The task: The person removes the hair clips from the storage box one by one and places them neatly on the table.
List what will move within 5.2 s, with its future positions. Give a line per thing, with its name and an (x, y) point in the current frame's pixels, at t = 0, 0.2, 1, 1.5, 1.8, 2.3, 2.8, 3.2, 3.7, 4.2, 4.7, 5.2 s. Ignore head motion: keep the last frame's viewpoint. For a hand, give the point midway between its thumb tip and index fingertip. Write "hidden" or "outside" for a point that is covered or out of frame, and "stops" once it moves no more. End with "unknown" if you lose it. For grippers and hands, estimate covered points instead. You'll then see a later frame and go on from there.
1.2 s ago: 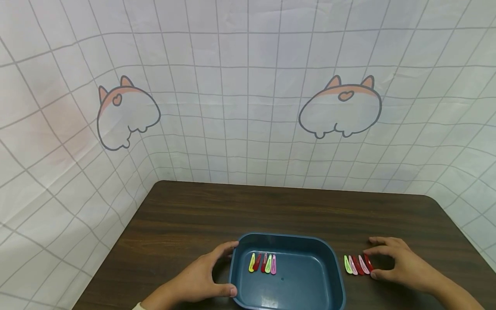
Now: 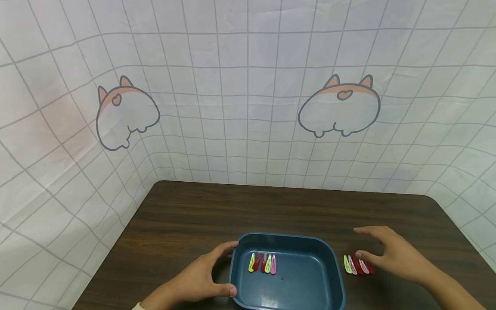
right hand: (350, 238) (344, 236) (316, 238) (304, 243) (296, 247) (287, 250) (280, 254) (274, 258) (271, 260) stops

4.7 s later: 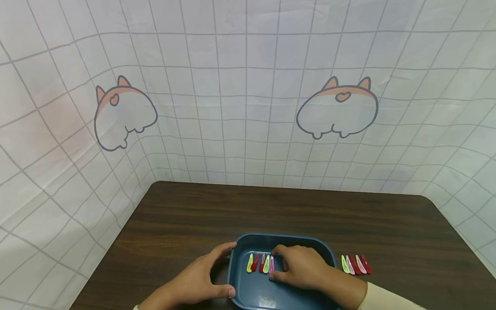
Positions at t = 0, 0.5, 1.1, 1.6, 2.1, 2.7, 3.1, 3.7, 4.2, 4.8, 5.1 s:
bright pink hair clip: (272, 264) (272, 264) (273, 266) (278, 262) (285, 257) (295, 255) (302, 255) (314, 250) (324, 249) (337, 250) (344, 250)
right hand: (268, 261) (268, 261) (270, 261) (273, 257) (281, 253) (290, 251) (296, 251) (308, 246) (318, 245) (331, 246) (337, 245)

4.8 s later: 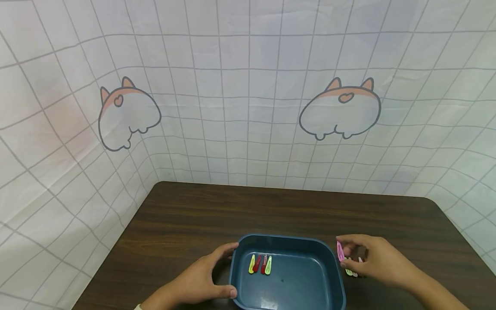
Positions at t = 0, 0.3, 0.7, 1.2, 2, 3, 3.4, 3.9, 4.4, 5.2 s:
bright pink hair clip: (340, 251) (348, 253) (355, 255) (366, 252) (374, 258) (375, 263) stops
right hand: (334, 248) (340, 246) (347, 247) (355, 248) (366, 253) (367, 260) (367, 261) (367, 260) (365, 252) (342, 236)

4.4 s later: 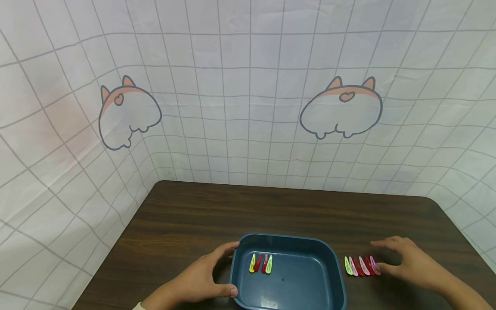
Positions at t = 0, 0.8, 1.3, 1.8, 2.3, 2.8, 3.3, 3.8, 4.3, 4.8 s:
right hand: (366, 252) (342, 236) (331, 237) (318, 239) (308, 243) (299, 245) (290, 249) (281, 252) (275, 256) (271, 257)

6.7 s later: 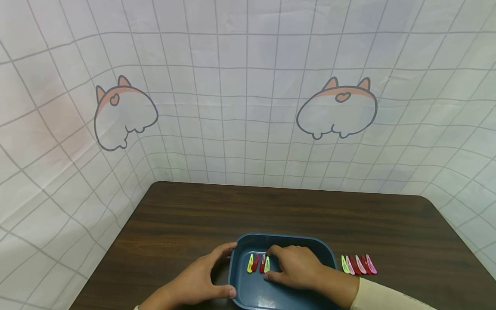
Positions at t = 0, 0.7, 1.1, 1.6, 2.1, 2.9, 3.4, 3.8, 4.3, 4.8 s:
light green hair clip: (267, 264) (269, 264) (273, 262) (282, 260) (296, 254) (314, 249) (329, 251) (339, 251) (352, 251) (359, 253)
right hand: (264, 261) (266, 260) (270, 259) (278, 256) (291, 251) (309, 247) (323, 247) (333, 249) (344, 248) (351, 248)

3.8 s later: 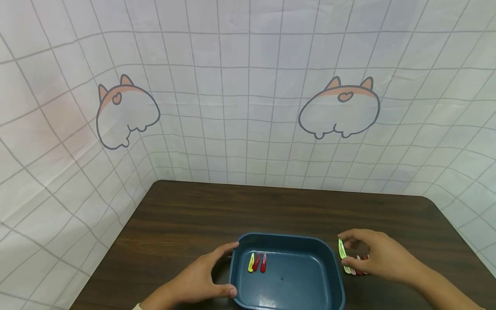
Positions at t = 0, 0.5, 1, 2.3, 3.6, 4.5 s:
light green hair clip: (342, 249) (354, 249) (361, 250) (375, 256) (377, 262) (380, 266)
right hand: (335, 246) (346, 246) (353, 246) (366, 253) (369, 260) (359, 240)

